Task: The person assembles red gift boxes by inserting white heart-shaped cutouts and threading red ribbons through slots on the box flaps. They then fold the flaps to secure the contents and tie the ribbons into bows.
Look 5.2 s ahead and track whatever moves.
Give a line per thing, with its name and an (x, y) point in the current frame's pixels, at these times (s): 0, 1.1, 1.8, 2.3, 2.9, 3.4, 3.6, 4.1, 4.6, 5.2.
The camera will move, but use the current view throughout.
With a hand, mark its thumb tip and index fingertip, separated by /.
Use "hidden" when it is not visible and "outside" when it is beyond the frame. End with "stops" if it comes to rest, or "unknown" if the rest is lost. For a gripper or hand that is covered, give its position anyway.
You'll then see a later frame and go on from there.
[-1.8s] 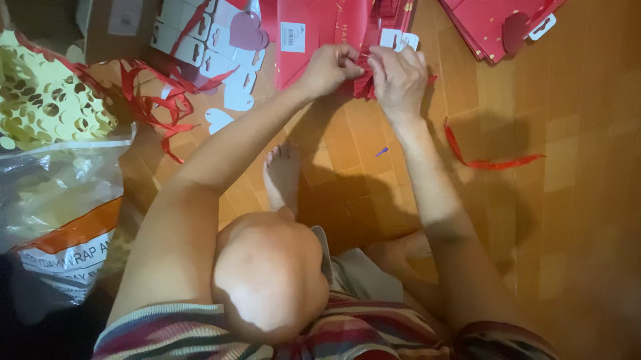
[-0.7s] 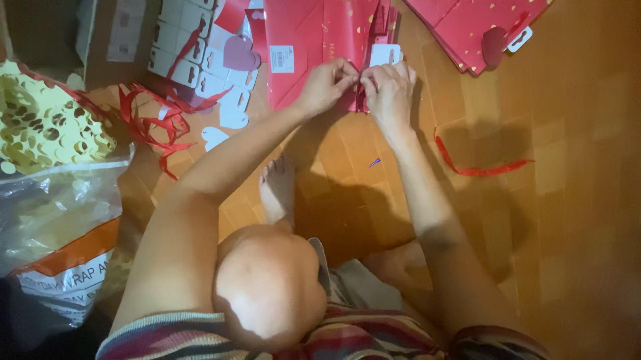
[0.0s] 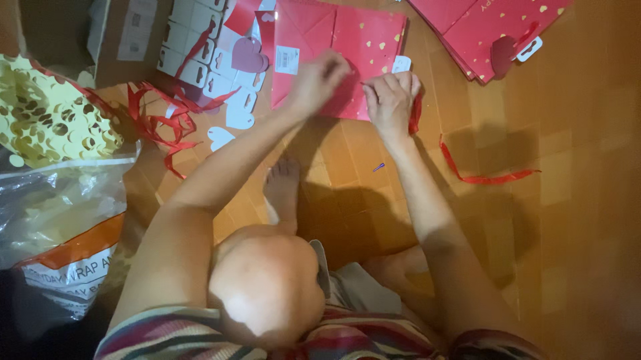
red gift bag with gold hearts: (339, 60) (339, 64) (339, 62) (342, 62) (335, 64) (331, 63) (331, 63) (332, 62) (319, 51) (321, 46)
maroon and white heart tag: (248, 56) (248, 51) (248, 48) (305, 51) (356, 88) (360, 93) (362, 99) (371, 101) (354, 111) (355, 109)
red satin ribbon: (415, 112) (415, 110) (414, 109) (418, 111) (418, 110) (419, 107) (423, 106) (426, 101) (388, 90) (346, 82)
left hand: (344, 69)/(342, 66) (256, 67)/(250, 39) (263, 65)/(254, 35) (295, 52)/(300, 48) (357, 82)/(362, 81) (368, 92)/(367, 82) (365, 79)/(362, 76) (362, 88)/(360, 81) (347, 76)/(345, 75) (348, 29)/(354, 32)
right hand: (365, 86)/(368, 83) (365, 87)/(369, 85) (365, 87)/(369, 85) (368, 87)/(373, 85) (369, 83)/(373, 82) (373, 85)/(376, 78) (371, 86)/(373, 79) (382, 77)/(377, 73) (359, 95)/(367, 88) (381, 84)/(389, 63)

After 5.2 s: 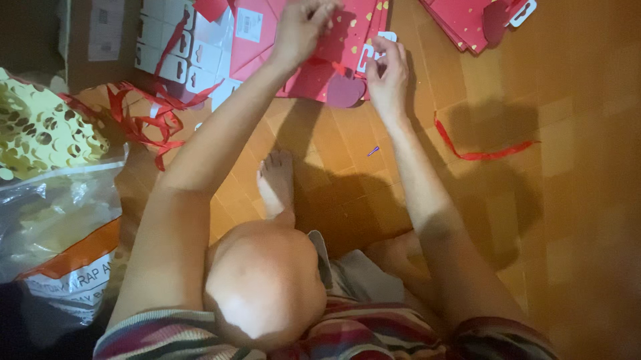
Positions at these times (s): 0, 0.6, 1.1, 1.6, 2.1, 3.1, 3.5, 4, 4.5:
red gift bag with gold hearts: (302, 28) (297, 35) (296, 37) (298, 37) (290, 35) (292, 40) (293, 46) (300, 39) (306, 32)
maroon and white heart tag: (345, 91) (345, 91) (344, 94) (341, 97) (339, 95) (335, 88) (332, 96) (341, 78) (344, 52)
red satin ribbon: (333, 64) (339, 68) (339, 71) (339, 69) (381, 16) (353, 52) (338, 69) (348, 73) (361, 32)
left hand: (329, 7)/(336, 9) (342, 37)/(342, 35) (347, 35)/(344, 33) (356, 44)/(342, 33) (344, 28)/(332, 32) (347, 23)/(338, 15) (344, 30)/(336, 24) (344, 8)/(327, 16) (293, 60)/(289, 34)
right hand: (370, 63)/(376, 40) (365, 46)/(365, 35) (359, 39)/(360, 23) (360, 41)/(361, 37) (430, 18)/(428, 11) (366, 39)/(359, 45) (353, 60)/(353, 69) (366, 46)/(402, 13) (359, 57)/(363, 48)

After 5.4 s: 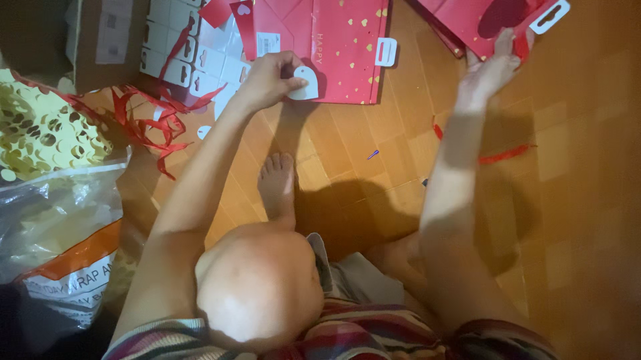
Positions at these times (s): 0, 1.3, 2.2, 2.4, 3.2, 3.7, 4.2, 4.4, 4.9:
red gift bag with gold hearts: (481, 8) (467, 21) stops
maroon and white heart tag: (503, 16) (487, 22) stops
maroon and white heart tag: (303, 83) (309, 76) (310, 76) (309, 71) (345, 71) (343, 75) (347, 74) (347, 71) (346, 63)
red satin ribbon: (522, 40) (509, 22) stops
red satin ribbon: (483, 159) (468, 132) (416, 104) (422, 105) (430, 94) (417, 95) (422, 91) (417, 86) (418, 95)
left hand: (303, 82)/(299, 74) (305, 74)/(298, 65) (309, 72)/(304, 61) (307, 68)/(309, 40) (363, 70)/(355, 62) (353, 72)/(350, 65) (356, 77)/(354, 69) (356, 75)/(353, 66) (346, 60)/(348, 45)
right hand: (508, 33)/(528, 21) (412, 86)/(419, 85) (370, 70)/(369, 61) (389, 54)/(390, 46) (400, 45)/(406, 32) (365, 64)/(366, 62) (364, 67)/(369, 66) (363, 66)/(366, 65) (374, 67)/(374, 61)

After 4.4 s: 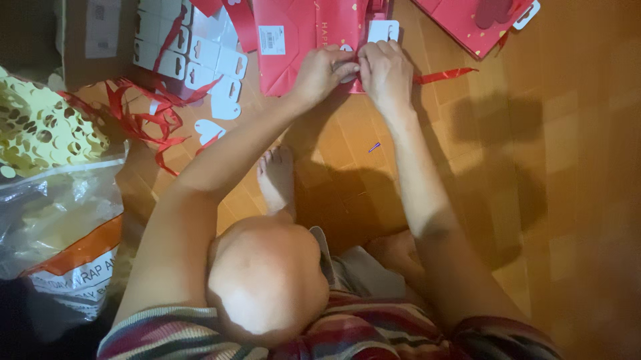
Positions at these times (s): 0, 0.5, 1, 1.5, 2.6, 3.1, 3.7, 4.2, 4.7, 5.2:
red gift bag with gold hearts: (312, 39) (315, 41) (313, 41) (314, 40) (314, 40) (289, 28) (294, 30) (301, 38) stops
maroon and white heart tag: (347, 64) (346, 56) (352, 58) (355, 69) (352, 76) (328, 61) (331, 68) (342, 72) stops
red satin ribbon: (421, 79) (420, 88) (420, 88) (420, 89) (419, 86) (342, 49) (348, 45) (338, 31) (323, 45) (337, 56)
left hand: (355, 69)/(353, 59) (345, 53)/(347, 38) (350, 64)/(354, 53) (362, 92)/(351, 55) (348, 56)/(344, 56) (290, 2)/(295, 2) (329, 8)/(330, 11) outside outside/(309, 2) (344, 16)/(333, 21)
right hand: (363, 59)/(366, 58) (373, 60)/(374, 54) (372, 61)/(372, 55) (373, 63)/(374, 56) (364, 56)/(369, 61) (361, 61)/(364, 46) (340, 62)/(346, 51) (352, 61)/(359, 47) (356, 34)/(367, 15) (358, 30)/(367, 18)

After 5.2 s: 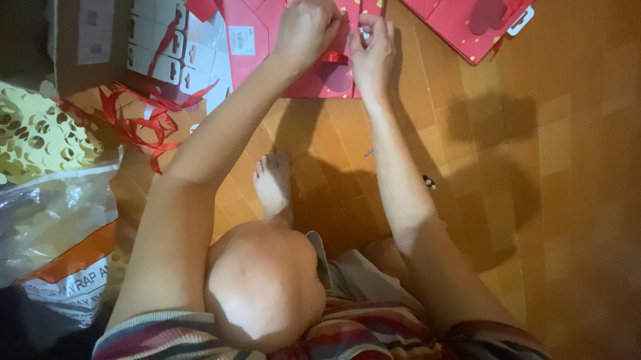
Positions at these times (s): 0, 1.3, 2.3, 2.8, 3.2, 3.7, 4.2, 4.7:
red gift bag with gold hearts: (295, 42) (289, 47) (285, 45) (283, 24) (287, 10) (286, 14) (286, 18) (347, 12)
maroon and white heart tag: (337, 76) (328, 95) (328, 98) hidden hidden hidden hidden hidden
red satin ribbon: (333, 57) (323, 77) (370, 42) (332, 80) hidden hidden hidden hidden
left hand: (339, 17)/(328, 22) (339, 33)/(332, 36) (332, 30)/(321, 36) (326, 27)/(334, 3) (329, 29)/outside unknown
right hand: (353, 31)/(362, 18) (348, 42)/(350, 35) (404, 25)/(401, 19) (334, 75)/(326, 64) (314, 71)/(316, 48) (329, 65)/(385, 31) (303, 76)/(319, 48) (343, 61)/(352, 41)

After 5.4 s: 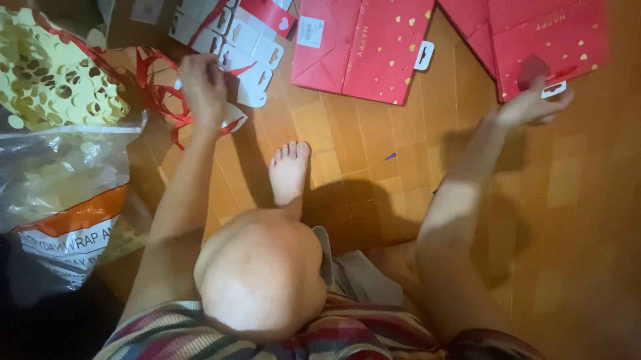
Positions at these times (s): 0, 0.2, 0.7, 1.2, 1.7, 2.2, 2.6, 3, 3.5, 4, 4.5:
red gift bag with gold hearts: (549, 30) (547, 30) (545, 30) (540, 45) (543, 38) stops
red satin ribbon: (561, 74) (561, 77) (549, 76) (546, 79) (551, 74) (551, 74) (551, 74) (551, 74) (551, 74) hidden hidden
bunch of red ribbons: (165, 90) (165, 90) (169, 82) (183, 60) (399, 89) (437, 96) (443, 107) (441, 103) (435, 106) (439, 110) (451, 99)
left hand: (217, 65)/(216, 58) (222, 75)/(202, 58) (207, 73)/(164, 66) (170, 71)/(166, 46) (359, 73)/(395, 65) (327, 79)/(331, 65) (203, 86)/(194, 76) (185, 92)/(182, 73) (210, 86)/(183, 65) (209, 88)/(193, 68) (210, 80)/(177, 56)
right hand: (545, 77)/(576, 84) (542, 85)/(582, 89) (527, 81)/(566, 76) (525, 85)/(559, 76) (377, 106)/(402, 42) (426, 96)/(422, 89) (453, 101)/(467, 88) (457, 80)/(460, 74) (443, 62)/(446, 59) (510, 56)/(519, 51) (538, 53)/(543, 57)

